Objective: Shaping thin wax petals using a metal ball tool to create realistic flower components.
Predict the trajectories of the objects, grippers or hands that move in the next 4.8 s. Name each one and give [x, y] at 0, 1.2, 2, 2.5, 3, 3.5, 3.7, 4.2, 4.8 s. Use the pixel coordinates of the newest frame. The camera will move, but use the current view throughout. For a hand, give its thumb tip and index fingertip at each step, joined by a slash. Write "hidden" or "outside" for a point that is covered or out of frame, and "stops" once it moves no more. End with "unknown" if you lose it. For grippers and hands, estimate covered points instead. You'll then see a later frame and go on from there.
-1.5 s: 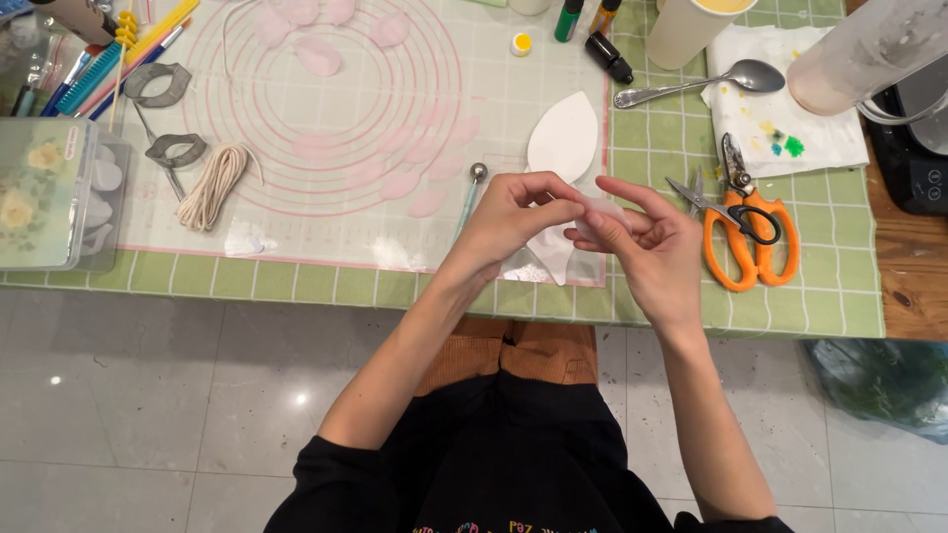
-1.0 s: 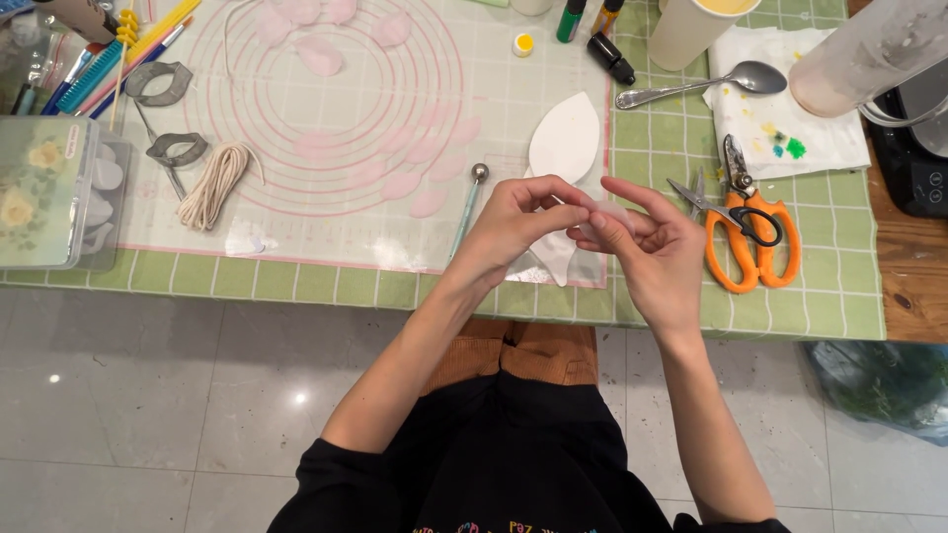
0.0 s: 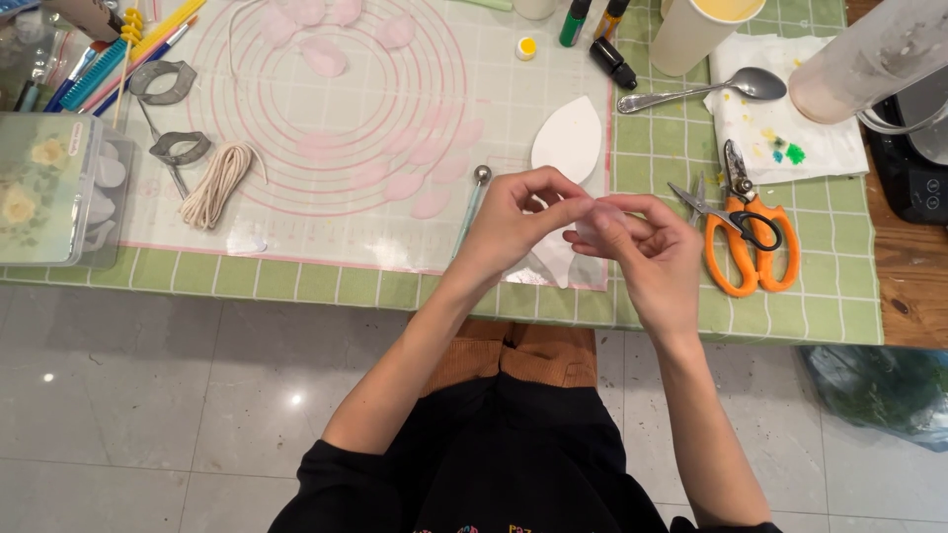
pale pink wax petal: [598, 218] [604, 224] [616, 228] [619, 226] stops
metal ball tool with teal handle: [468, 219] [469, 224] [572, 225] [572, 223] [564, 221] [575, 256] [569, 252] [587, 263] [586, 246]
left hand: [587, 207]/[591, 206] [477, 225]/[458, 222] [578, 235]/[561, 228] [583, 241]/[565, 217] [565, 227]/[545, 234] [558, 268]/[567, 259] [559, 262]/[566, 253] [570, 280]/[583, 269] [591, 251]/[586, 248]
right hand: [602, 217]/[597, 202] [695, 169]/[581, 132] [702, 174]/[618, 144] [700, 173]/[623, 141] [684, 167]/[603, 146] [698, 173]/[615, 142] [699, 174]/[618, 144] [699, 174]/[618, 143] [703, 175]/[602, 144]

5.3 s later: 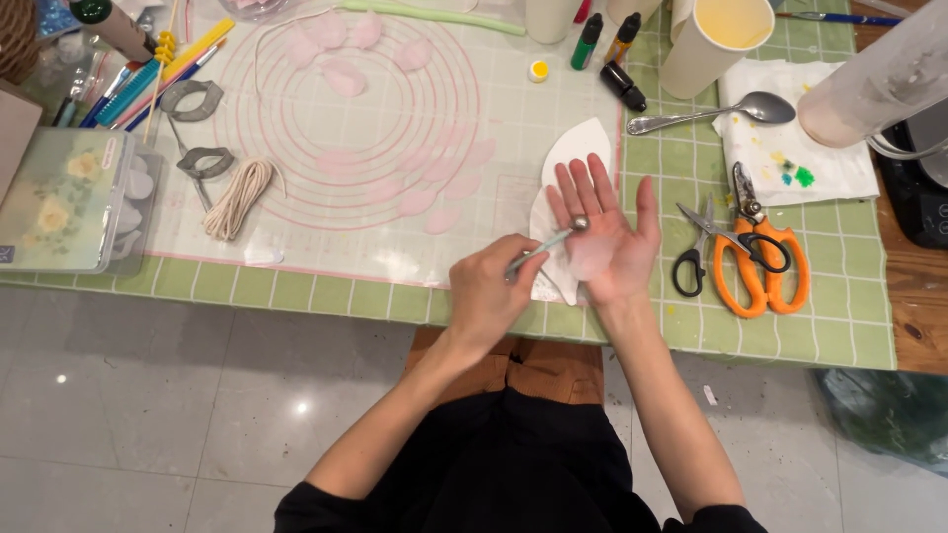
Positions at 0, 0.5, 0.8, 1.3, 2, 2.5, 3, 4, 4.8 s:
pale pink wax petal: [590, 255] [605, 228] [605, 200] [575, 107] [579, 128] [571, 130] [567, 132] [574, 128] [593, 122]
metal ball tool with teal handle: [541, 247] [498, 242] [492, 242] [483, 242] [471, 242] stops
left hand: [542, 252]/[534, 249] [503, 241]/[497, 236] [564, 195]/[561, 179] [577, 75]/[571, 75] [561, 109]/[573, 96] [561, 106]/[564, 104] [557, 104]/[564, 104] [562, 98]/[573, 92] [580, 121]/[566, 124]
right hand: [653, 182]/[590, 158] [679, 169]/[621, 131] [689, 114]/[599, 83] [584, 111]/[564, 112] [591, 126]/[577, 134] [576, 131]/[567, 127] [576, 132]/[569, 122] [586, 127]/[583, 114] [604, 128]/[605, 118]

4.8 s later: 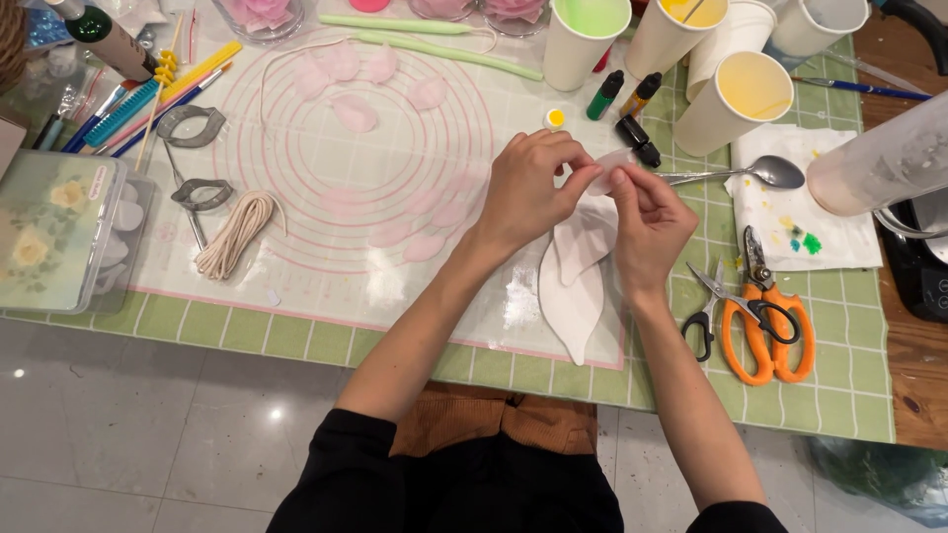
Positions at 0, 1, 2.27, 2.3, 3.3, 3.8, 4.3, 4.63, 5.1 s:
pale pink wax petal: [609, 170] [630, 176] [608, 172] [607, 172] [283, 107] [285, 119] [287, 131] stops
metal ball tool with teal handle: [466, 273] [466, 273] [466, 273] [466, 273] [466, 273] [466, 273] [463, 283] [468, 286] [494, 259]
left hand: [597, 171]/[581, 172] [605, 173]/[610, 158] [598, 170]/[584, 172] [597, 169]/[583, 170] [272, 106]/[259, 114] [365, 150]/[371, 142] [442, 185]/[462, 183] [456, 176]/[467, 168] [454, 173]/[456, 163]
right hand: [619, 177]/[620, 165] [638, 180]/[647, 169] [624, 169]/[629, 155] [623, 169]/[628, 153] [612, 174]/[608, 153] [597, 199]/[591, 184] [445, 364]/[427, 329] [441, 351]/[435, 332] [486, 318]/[488, 288]

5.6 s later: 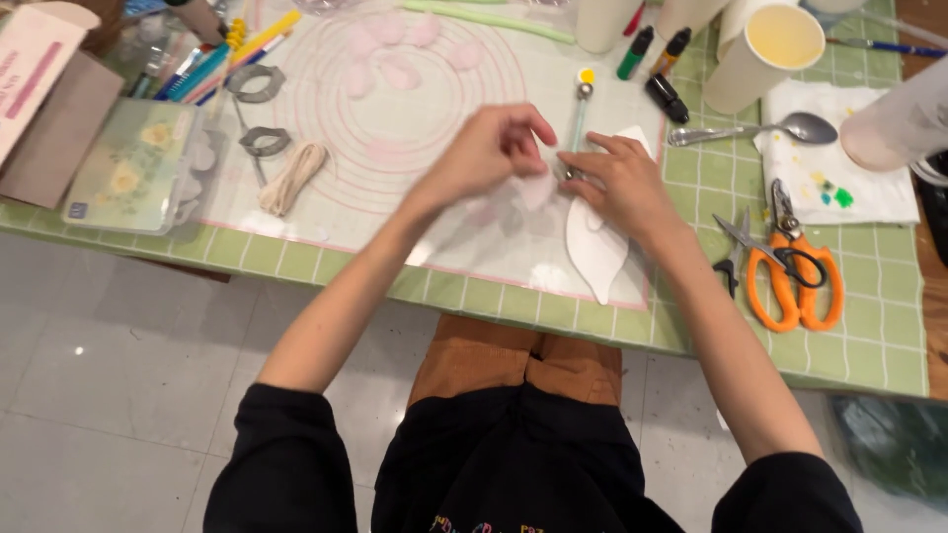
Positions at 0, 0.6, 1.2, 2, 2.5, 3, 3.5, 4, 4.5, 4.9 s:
pale pink wax petal: [533, 188] [596, 262] [599, 256] hidden hidden hidden hidden hidden hidden hidden
white leaf-shaped silicone veiner half: [622, 160] [615, 165] [632, 165] [605, 228] [607, 223] [602, 221] [603, 219] [599, 215] stops
white leaf-shaped silicone veiner half: [595, 247] [595, 247] [595, 247] [595, 247] hidden hidden hidden [613, 271] [611, 267] [617, 253]
left hand: [540, 167]/[548, 148] [596, 248]/[593, 231] [602, 149]/[602, 158] [576, 243]/[578, 217] [584, 294]/[597, 283] [598, 306]/[607, 282] [611, 288]/[614, 262] [597, 274]/[616, 251] [597, 262]/[608, 247] [588, 254]/[607, 237]
right hand: [565, 191]/[562, 161] [600, 232]/[595, 186] [660, 175]/[647, 157] [617, 305]/[598, 281] [622, 302]/[622, 273] [622, 296]/[622, 273] [628, 281]/[626, 262] [637, 280]/[631, 244] [629, 263]/[623, 250] [629, 258]/[626, 237]

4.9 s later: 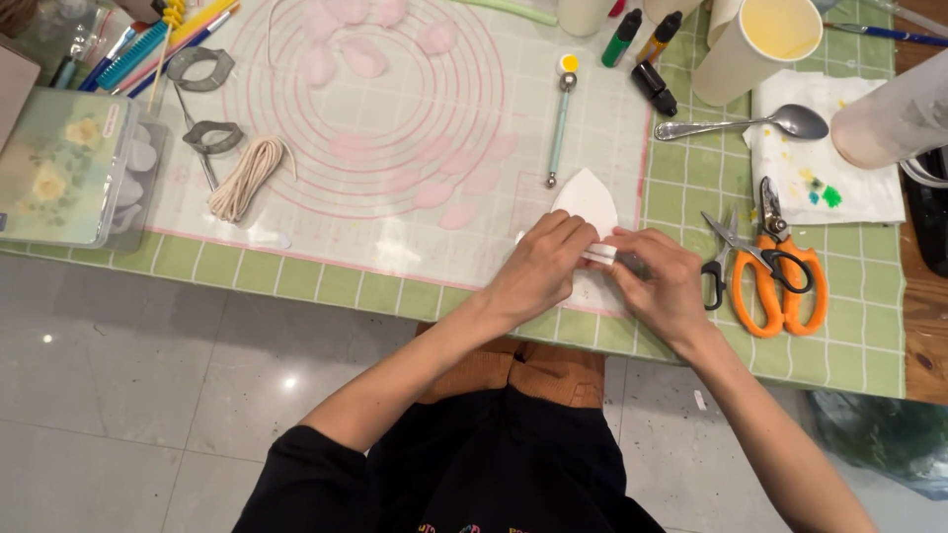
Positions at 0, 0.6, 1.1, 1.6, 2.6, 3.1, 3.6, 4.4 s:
white leaf-shaped silicone veiner half: [585, 212] [585, 220] [583, 221] [584, 212] [588, 205] [594, 203] [592, 206] [601, 231]
white leaf-shaped silicone veiner half: [598, 259] [586, 271] [588, 271] [598, 252] [606, 234] [614, 230] [614, 243] [602, 298]
left hand: [569, 259]/[588, 243] [578, 282]/[583, 247] [553, 257]/[569, 254] [564, 265]/[600, 230] [573, 250]/[592, 212] [572, 231]/[575, 222] [566, 233]/[579, 225] [571, 286]/[577, 254]
right hand: [611, 263]/[608, 242] [610, 261]/[606, 247] [612, 256]/[604, 245] [601, 255]/[603, 235] [595, 242]/[608, 231] [588, 239]/[613, 237] [593, 239]/[605, 236] [598, 297]/[587, 291]

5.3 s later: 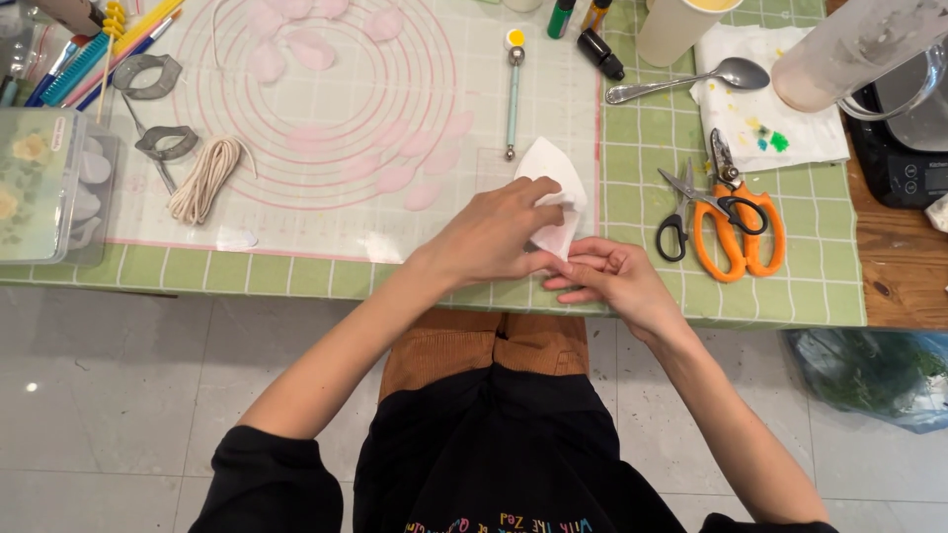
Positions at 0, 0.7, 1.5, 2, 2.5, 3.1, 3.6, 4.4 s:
pale pink wax petal: [550, 237] [546, 235] [590, 219] [588, 215] [590, 223] [590, 225] [591, 219] [598, 215]
metal ball tool with teal handle: [512, 105] [512, 105] [512, 105] [552, 197] [545, 222] [539, 230] [539, 215] [552, 222]
white leaf-shaped silicone veiner half: [557, 234] [540, 259] stops
left hand: [554, 263]/[556, 222] [533, 223]/[538, 227] [530, 131]/[511, 126] [528, 212]/[519, 197] [541, 233]/[516, 239] [531, 242]/[526, 234] [527, 219]/[516, 231] [539, 232]/[532, 235]
right hand: [565, 264]/[554, 256] [599, 259]/[589, 271] [670, 171]/[589, 138] [669, 168]/[581, 138] [662, 173]/[585, 152] [667, 175]/[584, 152] [656, 176]/[578, 156] [669, 172]/[587, 148]

